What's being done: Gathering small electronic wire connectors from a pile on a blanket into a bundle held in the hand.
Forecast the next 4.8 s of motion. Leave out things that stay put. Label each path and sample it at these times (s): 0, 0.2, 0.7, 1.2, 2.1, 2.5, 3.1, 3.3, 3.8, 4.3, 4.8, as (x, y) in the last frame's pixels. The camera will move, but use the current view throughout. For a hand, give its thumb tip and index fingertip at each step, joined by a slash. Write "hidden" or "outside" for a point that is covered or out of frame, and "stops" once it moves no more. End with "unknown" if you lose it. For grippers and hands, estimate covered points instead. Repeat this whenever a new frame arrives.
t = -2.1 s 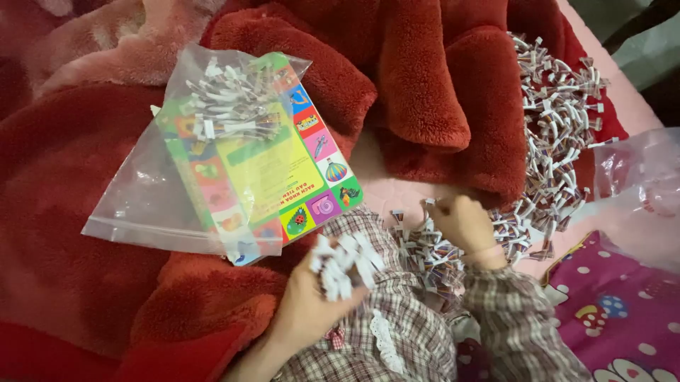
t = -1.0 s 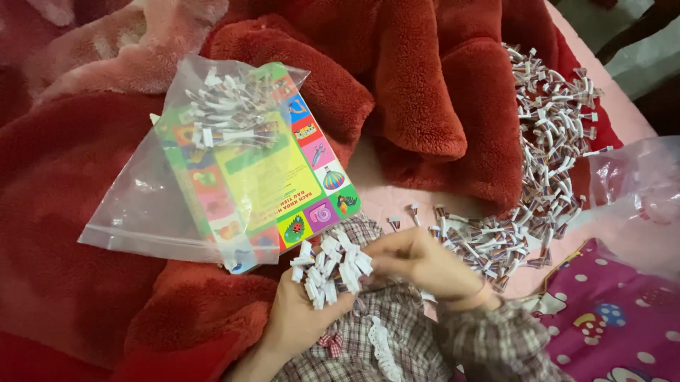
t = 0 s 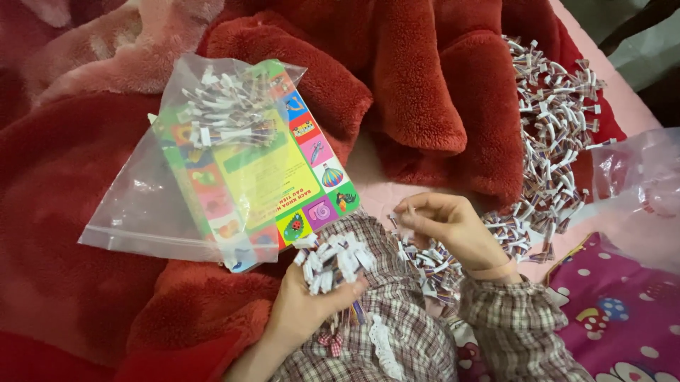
bundle of white wire connectors: (334, 264) (323, 257) (320, 255) (323, 256) (320, 256) (323, 254) (320, 256) (320, 255) (321, 256) (318, 254) (314, 254)
small white wire connector: (402, 226) (379, 218) (349, 242) hidden hidden hidden hidden hidden hidden hidden hidden
small white wire connector: hidden hidden hidden hidden hidden (446, 198) (427, 215) (424, 216) (428, 200) (396, 214) (363, 236)
left hand: (358, 290)/(349, 268) (350, 280)/(345, 257) (343, 275)/(336, 244) (344, 274)/(333, 242) (345, 276)/(329, 247) (346, 274)/(327, 244) (344, 276)/(327, 244) (344, 274)/(328, 244) (346, 276)/(329, 248) (343, 272)/(333, 251) (339, 271)/(326, 239)
right hand: (405, 221)/(396, 211) (389, 241)/(373, 235) (360, 261)/(356, 247) (365, 279)/(353, 248) (434, 201)/(439, 198) (440, 198)/(438, 203) (409, 216)/(428, 224) (420, 218)/(427, 221) (420, 216)/(418, 201) (391, 219)/(367, 210) (359, 246)/(332, 218)

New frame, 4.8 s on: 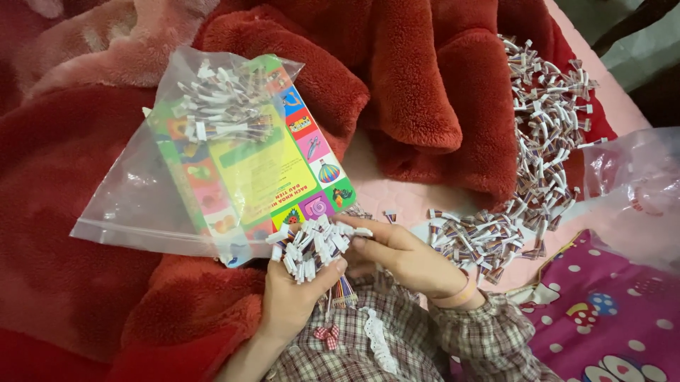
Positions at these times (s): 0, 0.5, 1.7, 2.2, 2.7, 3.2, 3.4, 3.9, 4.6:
bundle of white wire connectors: (312, 251) (311, 251) (326, 263) (306, 264) (302, 263) (322, 271) (328, 279) (345, 268) (356, 250)
left hand: (337, 268)/(324, 236) (337, 267)/(323, 232) (344, 290)/(320, 235) (335, 287)/(311, 235) (332, 288)/(305, 233) (355, 306)/(324, 241) (359, 304)/(326, 246) (355, 303)/(319, 222) (328, 268)/(326, 251)
right hand: (357, 243)/(331, 216) (349, 244)/(330, 211) (364, 301)/(330, 221) (368, 253)/(342, 216) (341, 257)/(332, 224) (325, 323)/(328, 209) (330, 337)/(305, 220) (346, 330)/(326, 284) (342, 275)/(329, 247)

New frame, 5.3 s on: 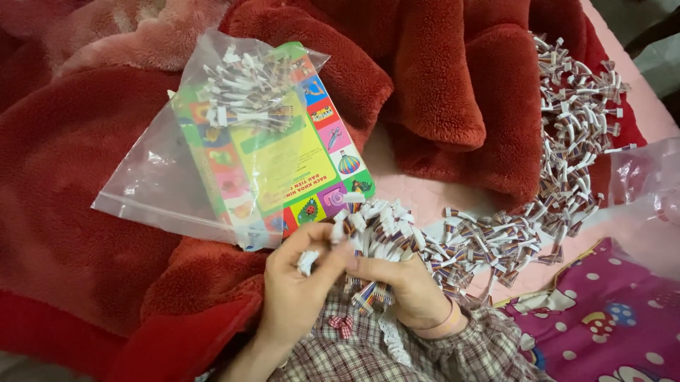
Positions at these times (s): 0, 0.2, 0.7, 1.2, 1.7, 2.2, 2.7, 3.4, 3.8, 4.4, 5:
left hand: (346, 254)/(346, 238) (329, 246)/(331, 245) (334, 246)/(332, 242) (341, 249)/(342, 232) (299, 225)/(326, 252) (323, 240)/(318, 228) (341, 252)/(341, 235) (342, 253)/(334, 250) (347, 257)/(329, 250) (333, 249)/(329, 237) (346, 255)/(344, 236)
right hand: (352, 268)/(348, 234) (358, 261)/(351, 241) (353, 263)/(348, 234) (350, 281)/(339, 229) (357, 271)/(350, 248) (350, 268)/(344, 242) (349, 274)/(341, 251) (353, 267)/(345, 232) (352, 269)/(343, 232) (351, 264)/(344, 248) (356, 271)/(345, 230)

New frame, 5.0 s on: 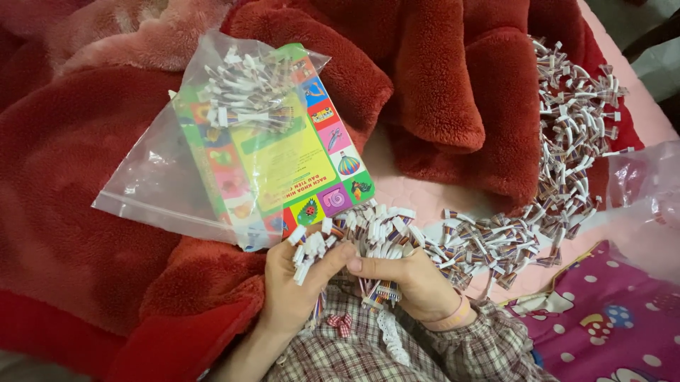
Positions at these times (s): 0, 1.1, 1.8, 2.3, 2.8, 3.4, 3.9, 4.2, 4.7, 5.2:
right hand: (356, 270)/(345, 229) (349, 274)/(339, 233) (351, 265)/(344, 232) (351, 264)/(341, 234) (352, 263)/(343, 237) (353, 263)/(349, 246) (354, 263)/(349, 239) (355, 263)/(348, 235) stops

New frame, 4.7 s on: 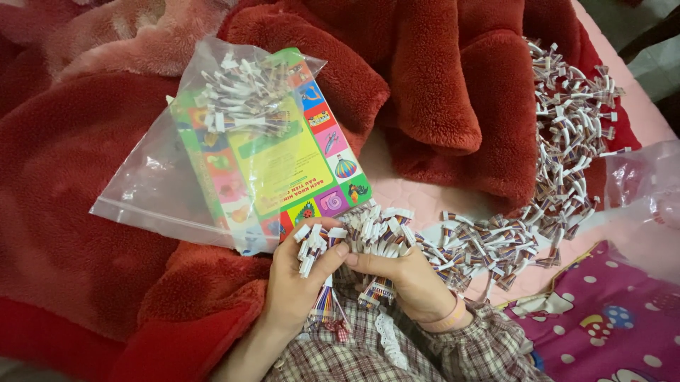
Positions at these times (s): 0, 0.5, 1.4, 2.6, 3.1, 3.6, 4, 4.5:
left hand: (343, 254)/(340, 231) (341, 253)/(340, 231) (342, 252)/(341, 233) (344, 256)/(336, 236) (342, 250)/(336, 225) (329, 245)/(319, 223) (342, 253)/(330, 235) (332, 253)/(323, 228)

